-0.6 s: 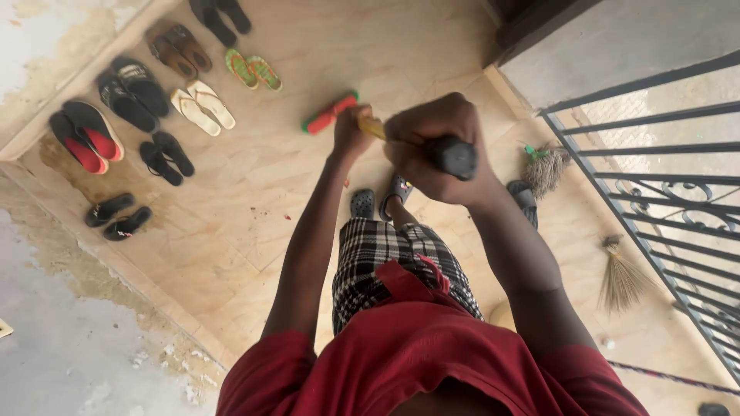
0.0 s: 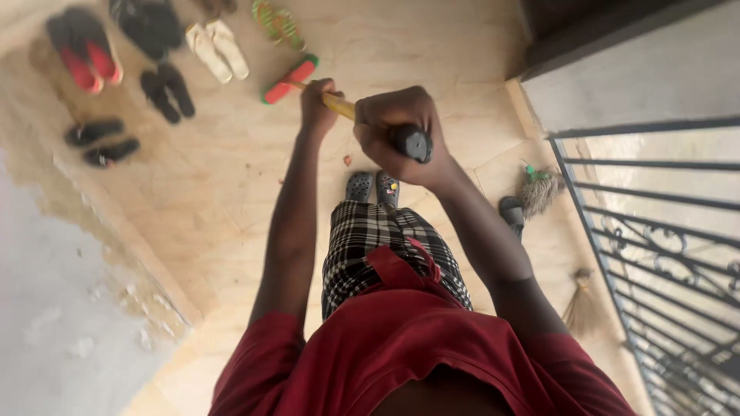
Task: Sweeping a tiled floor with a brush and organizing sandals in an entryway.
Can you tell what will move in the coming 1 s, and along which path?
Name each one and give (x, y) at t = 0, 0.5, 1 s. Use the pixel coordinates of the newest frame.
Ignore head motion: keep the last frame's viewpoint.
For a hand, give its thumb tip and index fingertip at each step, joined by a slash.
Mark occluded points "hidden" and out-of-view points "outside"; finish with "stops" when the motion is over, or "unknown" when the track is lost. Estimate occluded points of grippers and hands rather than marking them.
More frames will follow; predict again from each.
red and green broom with yellow handle: (335, 104) (358, 138) (322, 161)
left hand: (340, 93)/(329, 99) (354, 113)/(341, 126) (328, 138)/(318, 150)
right hand: (370, 144)/(387, 147) (406, 180)/(429, 167) (343, 197)/(377, 192)

